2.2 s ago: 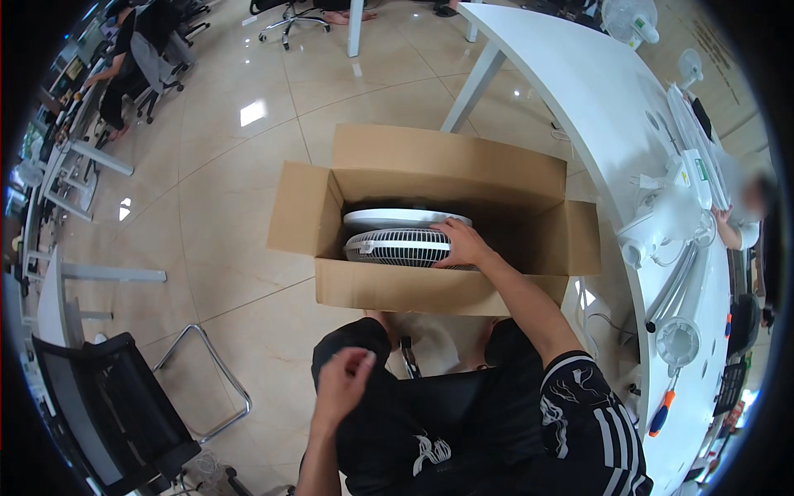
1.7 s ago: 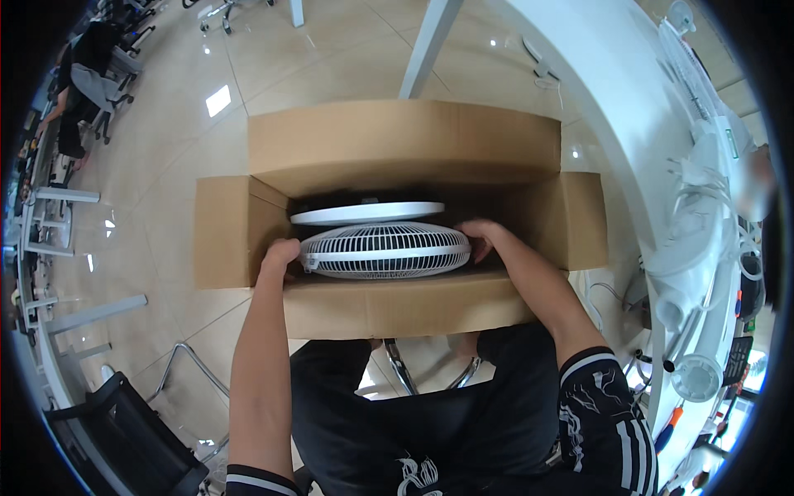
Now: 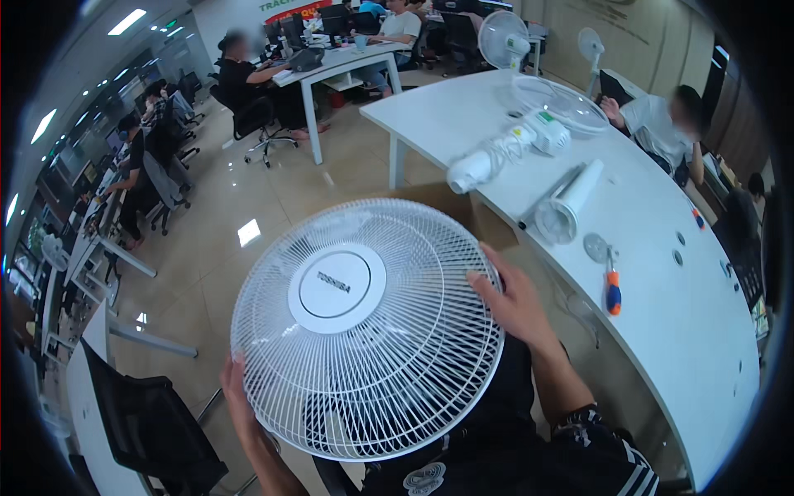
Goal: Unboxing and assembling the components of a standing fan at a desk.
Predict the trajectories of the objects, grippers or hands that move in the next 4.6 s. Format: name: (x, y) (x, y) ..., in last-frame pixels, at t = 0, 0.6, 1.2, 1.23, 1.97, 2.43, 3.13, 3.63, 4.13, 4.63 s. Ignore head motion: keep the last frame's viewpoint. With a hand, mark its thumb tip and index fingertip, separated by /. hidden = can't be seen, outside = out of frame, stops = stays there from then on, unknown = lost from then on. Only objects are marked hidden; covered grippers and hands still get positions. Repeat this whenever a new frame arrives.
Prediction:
white wire fan cage: (368, 329) (513, 317) (706, 383) (705, 391) (669, 435) (702, 374) (674, 361) (668, 362) (681, 339) hidden
left hand: (237, 351)/(243, 340) (355, 158)/(308, 63) unknown
right hand: (471, 275)/(481, 249) (600, 331)/(593, 299) (646, 347)/(642, 320) (646, 351)/(642, 324) (646, 362)/(641, 337) (644, 368)/(639, 342) (634, 389)/(627, 364) (650, 457)/(648, 419) (682, 422)/(679, 403) (604, 334)/(590, 341)

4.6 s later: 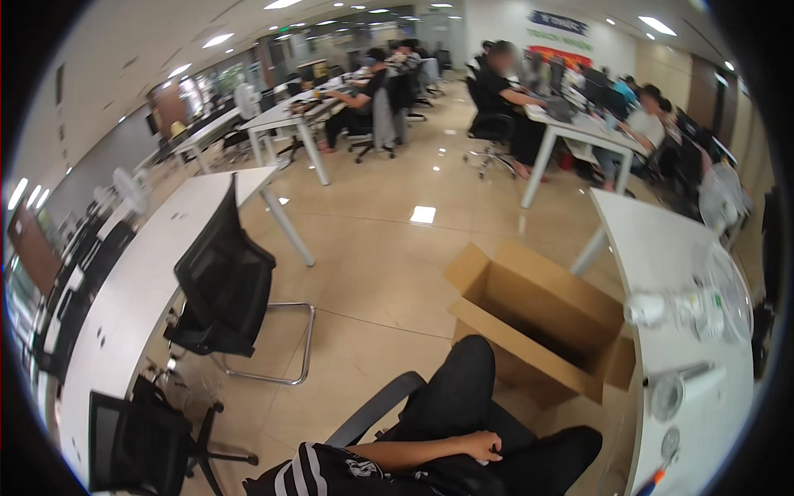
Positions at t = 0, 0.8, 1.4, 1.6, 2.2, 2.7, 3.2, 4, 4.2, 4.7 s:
round white fan base with black underside: hidden hidden hidden hidden (498, 338) (501, 338) (504, 338) (545, 306) (560, 288) (533, 410)
open cardboard box: (543, 320) (533, 320) (536, 316) (535, 311) (523, 316) (523, 312) (520, 306) (528, 306) (518, 313) (545, 309)
left hand: (501, 458)/(497, 449) (487, 433)/(481, 431) (497, 344)/(503, 322) (497, 351)/(500, 327) (497, 357)/(497, 337) (498, 359)/(502, 332) (499, 350)/(502, 332) (506, 356)/(505, 322) (500, 349)/(502, 328) (450, 312)/(452, 312)
right hand: outside (530, 360)/(545, 342) (529, 368)/(546, 349) (537, 357)/(550, 348) (523, 358)/(525, 341) (527, 370)/(523, 359) (526, 368)/(531, 359) (563, 313)/(577, 308) (602, 317)/(619, 311) (603, 448)/(624, 425)

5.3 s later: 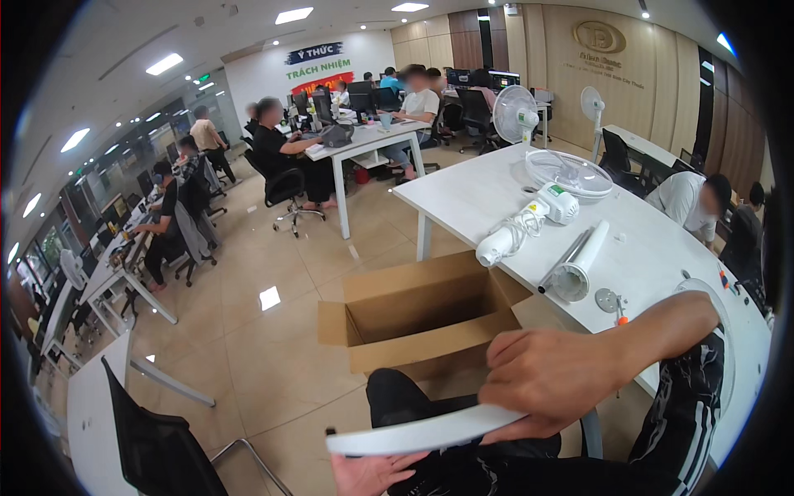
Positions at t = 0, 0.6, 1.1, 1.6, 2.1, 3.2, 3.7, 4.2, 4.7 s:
round white fan base with black underside: (434, 432) (365, 305) (396, 236) (427, 221) (436, 210) (453, 210) (462, 205) stops
left hand: (328, 438)/(402, 433) (288, 379)/(298, 345) (363, 272)/(364, 257) (398, 241)/(402, 231) (418, 225)/(421, 223) (443, 233)/(423, 226) (450, 226)/(427, 222) (436, 357)/(426, 356) (461, 407)/(456, 399)
right hand: (492, 437)/(509, 401) (450, 286)/(444, 275) (476, 225)/(469, 218) (500, 220)/(495, 213) (504, 213)/(499, 205) (525, 389)/(517, 387) (487, 396)/(486, 393) (495, 404)/(494, 402) (503, 423)/(498, 425)

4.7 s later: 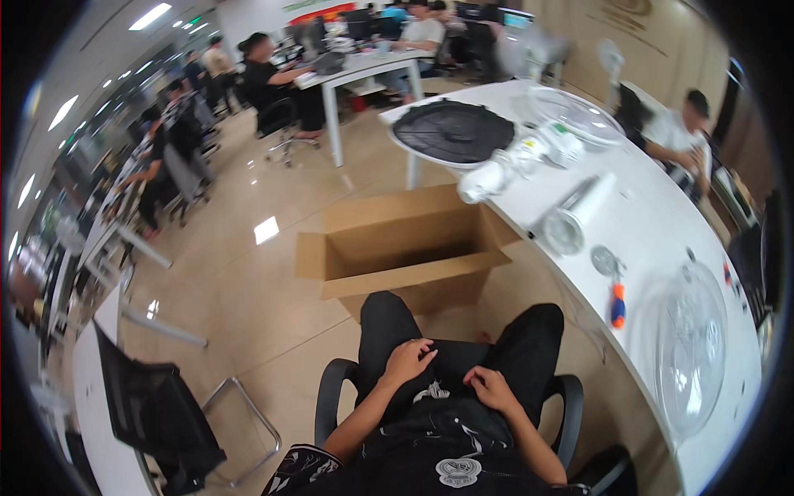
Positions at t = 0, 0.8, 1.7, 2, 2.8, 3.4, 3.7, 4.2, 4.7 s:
left hand: (434, 354)/(430, 344) (480, 380)/(482, 371) (510, 399)/(515, 389) (511, 402)/(517, 392) (500, 400)/(496, 395) (517, 392)/(517, 385) (517, 393)/(513, 388) (518, 393)/(512, 386) (526, 377)/(525, 370)
right hand: (476, 378)/(471, 379) (500, 384)/(502, 383) (520, 416)/(522, 415) (521, 419)/(524, 419) (530, 378)/(531, 381) (539, 374)/(539, 377) (545, 360)/(547, 366) (533, 358)/(535, 366) (548, 363)/(550, 366)

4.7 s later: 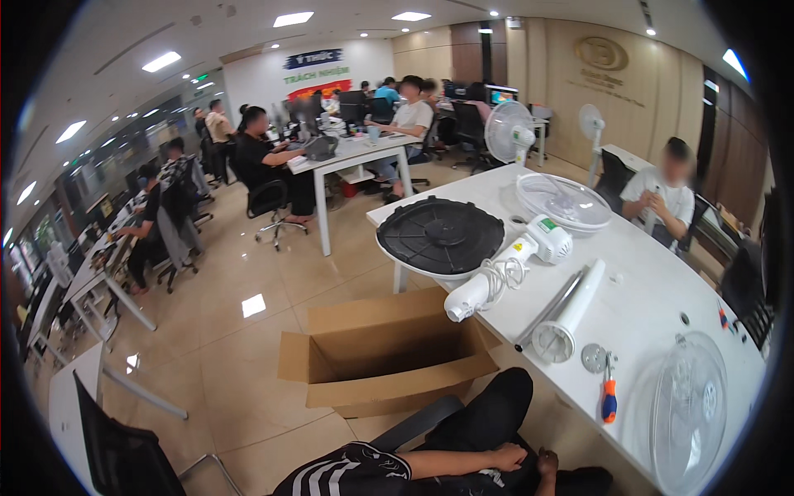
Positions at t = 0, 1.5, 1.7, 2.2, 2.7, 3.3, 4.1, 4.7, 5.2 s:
white plastic fan column: (568, 314) (568, 313) (578, 315) (667, 423) outside outside hidden hidden hidden
round perforated metal plate: (594, 358) (594, 358) (594, 358) (594, 358) (594, 358) (593, 355) (615, 341) (648, 370) outside
left hand: (518, 469)/(516, 463) (522, 481)/(523, 473) (523, 481)/(525, 474) (548, 451)/(551, 430) outside/(555, 492) outside/(545, 495) unknown
right hand: (541, 451)/(544, 453) (566, 344)/(581, 323) (585, 347)/(588, 334) unknown

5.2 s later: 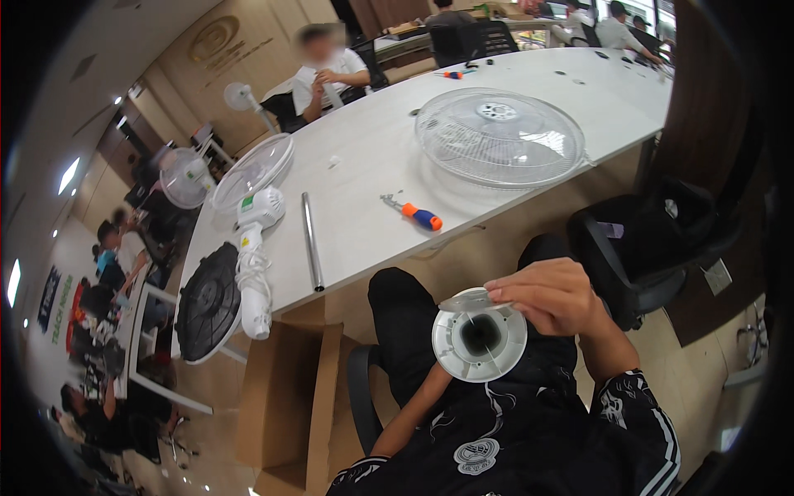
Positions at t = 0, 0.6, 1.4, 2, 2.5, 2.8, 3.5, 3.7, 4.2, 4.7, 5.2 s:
white plastic fan column: hidden hidden hidden hidden hidden hidden (488, 327) (492, 326) (498, 319) (522, 303) (499, 299)
round perforated metal plate: (474, 301) (503, 313) (492, 315) (470, 331) (454, 342) (450, 345) (455, 340) (459, 336) (470, 317) (468, 307) (449, 311)
right hand: (509, 302)/(499, 292) (524, 349)/(516, 322) (501, 361)/(504, 322) (475, 375)/(467, 300) (474, 371)/(439, 307) (478, 366)/(433, 315) (486, 362)/(454, 301) (490, 364)/(456, 298) (486, 344)/(477, 290) (491, 331)/(477, 270) (475, 331)/(451, 274)

